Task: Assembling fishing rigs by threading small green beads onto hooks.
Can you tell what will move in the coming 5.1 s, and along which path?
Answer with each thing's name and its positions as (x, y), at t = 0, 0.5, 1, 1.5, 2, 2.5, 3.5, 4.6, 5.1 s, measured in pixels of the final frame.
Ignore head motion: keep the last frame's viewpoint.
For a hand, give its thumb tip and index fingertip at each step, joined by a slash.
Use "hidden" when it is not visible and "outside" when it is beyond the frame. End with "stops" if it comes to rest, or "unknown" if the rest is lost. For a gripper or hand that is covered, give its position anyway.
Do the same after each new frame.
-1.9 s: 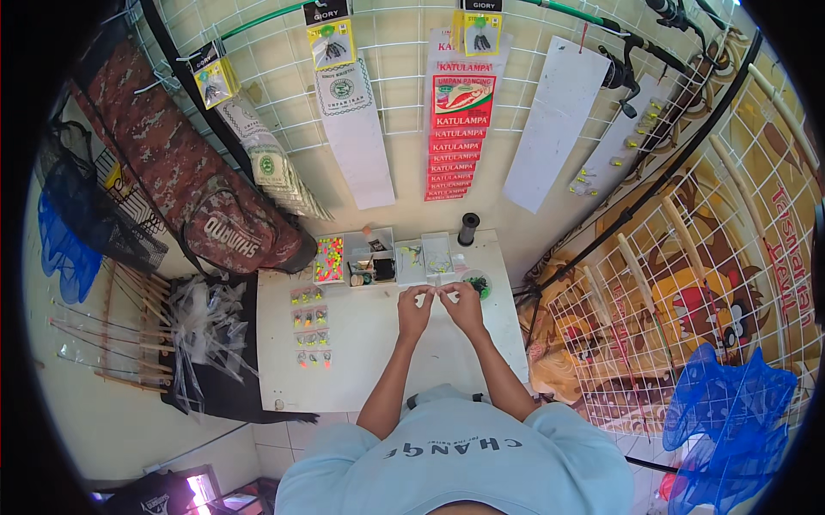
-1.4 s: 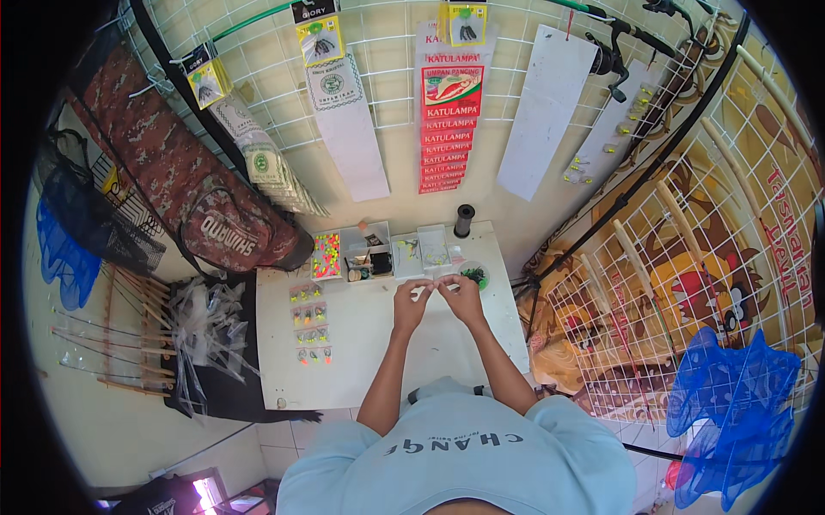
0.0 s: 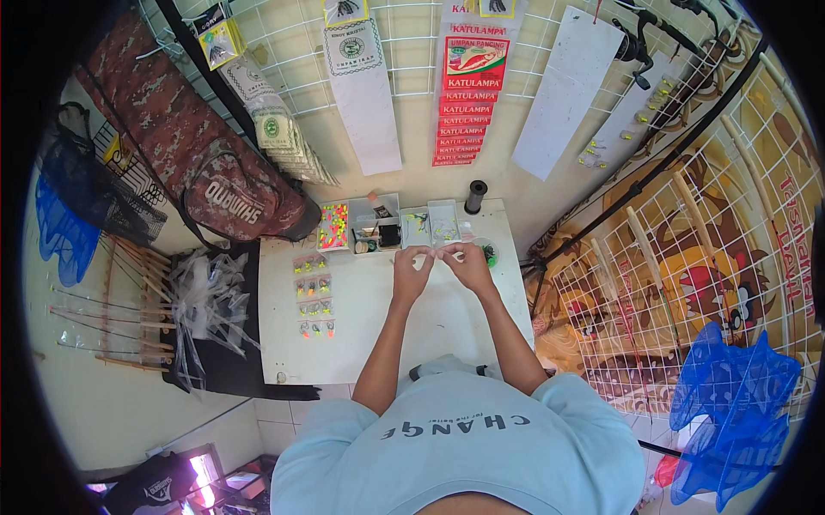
small clear plastic zip bag: (437, 252) (436, 252) (435, 255) (438, 245) (435, 250) (433, 240) (421, 234) (432, 227) (418, 227)
left hand: (433, 256)/(431, 252) (431, 256)/(429, 253) (433, 258)/(430, 256) (437, 262)/(432, 235) (435, 259)/(434, 242) (436, 248)/(433, 230) (423, 242)/(422, 225) (439, 237)/(433, 219) (424, 232)/(419, 219)
right hand: (437, 253)/(439, 253) (439, 252)/(438, 252) (439, 255)/(441, 254) (442, 250)/(446, 249) (441, 252)/(447, 253) (446, 243)/(449, 241) (442, 244)/(441, 240) (438, 224)/(436, 218) (452, 235)/(449, 231)

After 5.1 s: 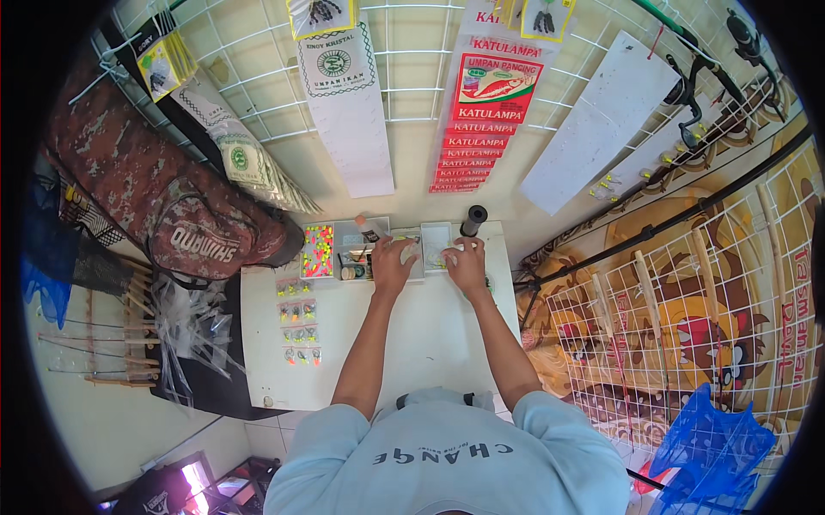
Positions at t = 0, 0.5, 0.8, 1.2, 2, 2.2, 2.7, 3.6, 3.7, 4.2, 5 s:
right hand: (447, 260)/(444, 255) (434, 264)/(432, 261) (435, 258)/(434, 254) (422, 249)/(422, 243) (450, 262)/(447, 258) (446, 262)/(443, 259) (442, 261)/(440, 259) (430, 254)/(428, 249) (430, 254)/(427, 248) (446, 252)/(431, 239) (438, 256)/(435, 251)

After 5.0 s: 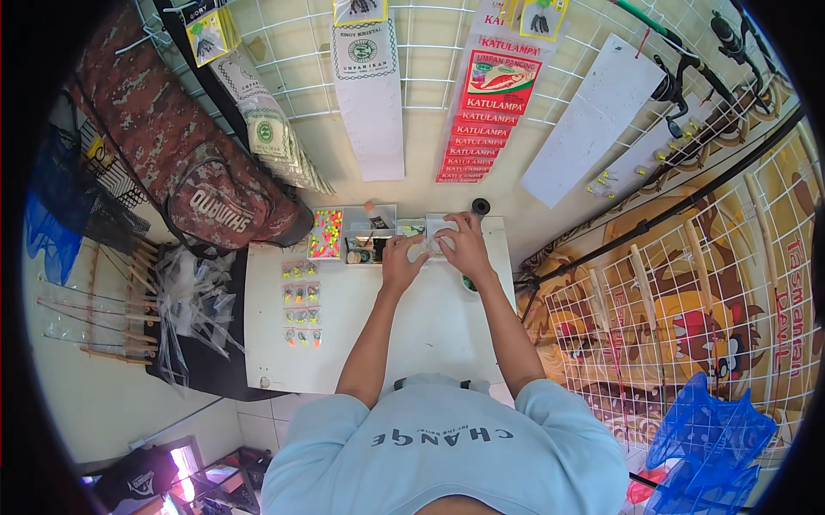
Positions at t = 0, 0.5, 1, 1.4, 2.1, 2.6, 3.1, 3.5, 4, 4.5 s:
right hand: (441, 245)/(438, 239) (452, 247)/(427, 229) (452, 253)/(433, 242) (452, 254)/(433, 243) (449, 256)/(430, 248) (453, 255)/(434, 250) stops

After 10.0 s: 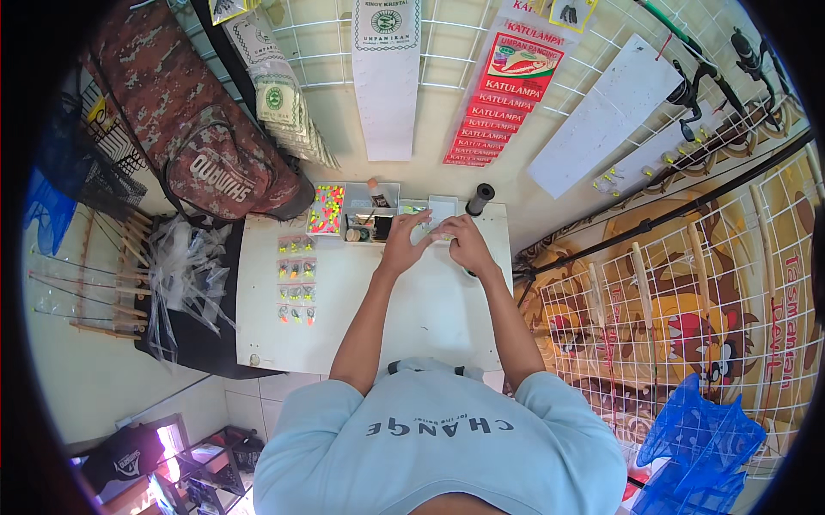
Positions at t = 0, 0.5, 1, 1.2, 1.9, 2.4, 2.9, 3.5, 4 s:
left hand: (436, 238)/(431, 215) (434, 246)/(431, 230) (431, 242)/(426, 231) (434, 243)/(427, 231) (435, 240)/(434, 234) (432, 238)/(428, 237) (432, 234)/(433, 230) stops

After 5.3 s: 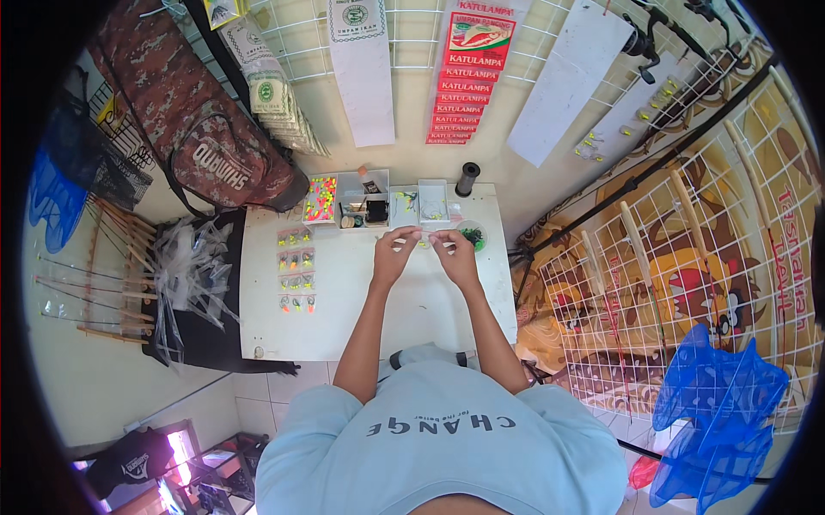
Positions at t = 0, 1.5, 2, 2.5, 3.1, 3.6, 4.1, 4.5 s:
small clear plastic zip bag: (423, 241) (367, 345) (293, 306) (295, 295) (302, 288) stops
left hand: (419, 236)/(419, 231) (362, 352)/(361, 342) (289, 312)/(288, 309) (290, 291)/(290, 290) (296, 288)/(299, 281) unknown
right hand: (431, 240)/(433, 236) (374, 355)/(376, 348) (297, 313)/(300, 309) (298, 294)/(300, 289) (307, 286)/(307, 282) (305, 289)/(306, 283) stops

